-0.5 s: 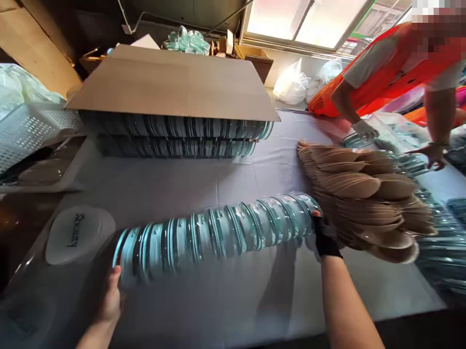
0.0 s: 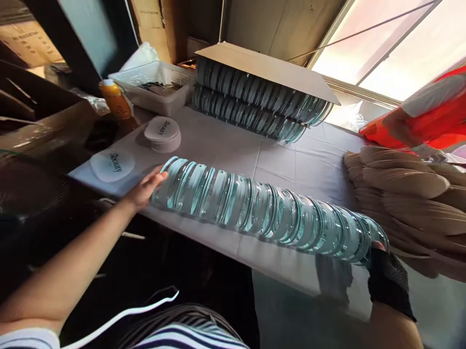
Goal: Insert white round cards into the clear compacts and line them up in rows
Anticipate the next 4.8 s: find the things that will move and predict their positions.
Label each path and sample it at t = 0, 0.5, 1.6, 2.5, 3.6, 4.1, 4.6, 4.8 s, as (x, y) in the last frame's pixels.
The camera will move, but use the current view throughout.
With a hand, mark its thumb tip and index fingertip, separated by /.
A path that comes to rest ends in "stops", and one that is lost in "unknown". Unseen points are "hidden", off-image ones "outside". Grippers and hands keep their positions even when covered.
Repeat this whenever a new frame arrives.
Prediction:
row of clear round compacts: (264, 211) (258, 222) (253, 227) (253, 216) (267, 216) (270, 223) (270, 222) (273, 216)
left hand: (169, 170)/(176, 165) (170, 170)/(177, 159) (172, 169)/(177, 159) (187, 182)/(194, 171) (210, 198)/(217, 182) (211, 195)/(218, 180) (229, 207)/(238, 188) (234, 207)/(241, 190)

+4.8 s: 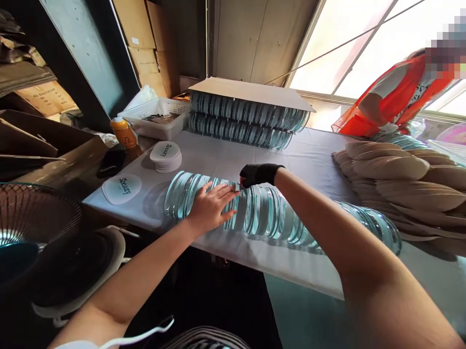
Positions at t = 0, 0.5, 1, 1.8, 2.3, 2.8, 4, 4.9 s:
row of clear round compacts: (272, 212) (285, 212) (276, 221) (270, 222) (271, 217) (279, 218) (238, 202) (239, 200)
left hand: (236, 210)/(240, 194) (233, 205)/(237, 193) (234, 206)/(239, 193) (254, 206)/(257, 191) (262, 213)/(267, 194) (275, 221)/(277, 199) (289, 223)/(294, 202) (285, 221)/(290, 203)
right hand: (243, 186)/(242, 187) (240, 207)/(240, 205) (244, 230)/(244, 231) (262, 201)/(261, 199) (281, 210)/(278, 210) (281, 196)/(279, 191) (291, 193)/(287, 193) (287, 253)/(282, 250)

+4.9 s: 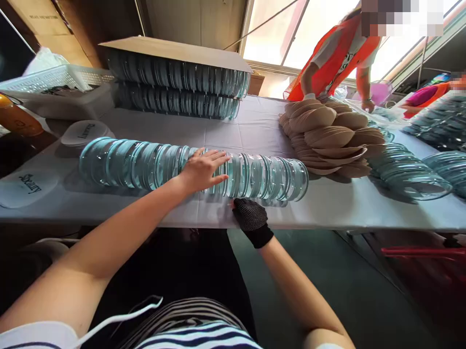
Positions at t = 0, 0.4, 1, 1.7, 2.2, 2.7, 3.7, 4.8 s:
row of clear round compacts: (182, 167) (184, 173) (187, 171) (191, 170) (188, 168) (179, 170) stops
left hand: (226, 176)/(230, 159) (249, 180)/(252, 159) (249, 182)/(251, 161) (248, 182)/(251, 162) (244, 181)/(248, 161) (257, 181)/(258, 158) (256, 182)/(258, 159) (276, 185)/(279, 162)
right hand: (235, 205)/(233, 205) (253, 156)/(252, 156) (248, 160)/(255, 158) (259, 157)/(258, 159) (251, 208)/(250, 210) (261, 154)/(257, 155) (265, 179)/(268, 181) (274, 148)/(283, 154)

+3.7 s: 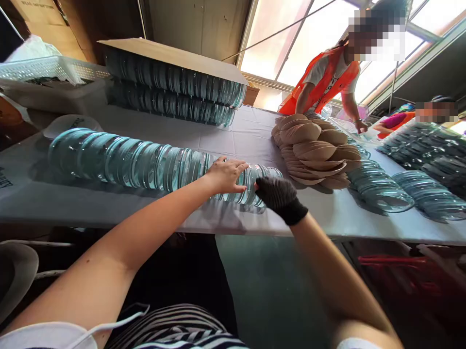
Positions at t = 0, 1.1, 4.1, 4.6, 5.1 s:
row of clear round compacts: (173, 169) (171, 170) (220, 174) stops
bunch of white round printed cards: (71, 124) (71, 124) (77, 120) (72, 114) (72, 158)
left hand: (246, 187)/(249, 165) (265, 191)/(269, 170) (102, 134)/(64, 112) (92, 126)/(54, 104) (51, 163)/(89, 150)
right hand: (255, 185)/(257, 187) (264, 155)/(273, 162) unknown

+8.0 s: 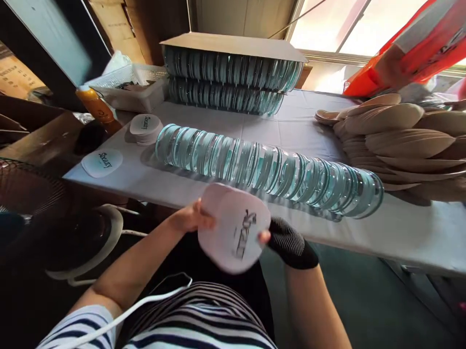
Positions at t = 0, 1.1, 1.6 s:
row of clear round compacts: (264, 170) (243, 168) (244, 164)
bunch of white round printed cards: (234, 228) (153, 128) (152, 126)
left hand: (220, 226)/(223, 214) (152, 131)/(147, 127) (165, 141)/(146, 117)
right hand: (255, 238)/(245, 228) (366, 179)/(355, 177) (340, 180)/(362, 164)

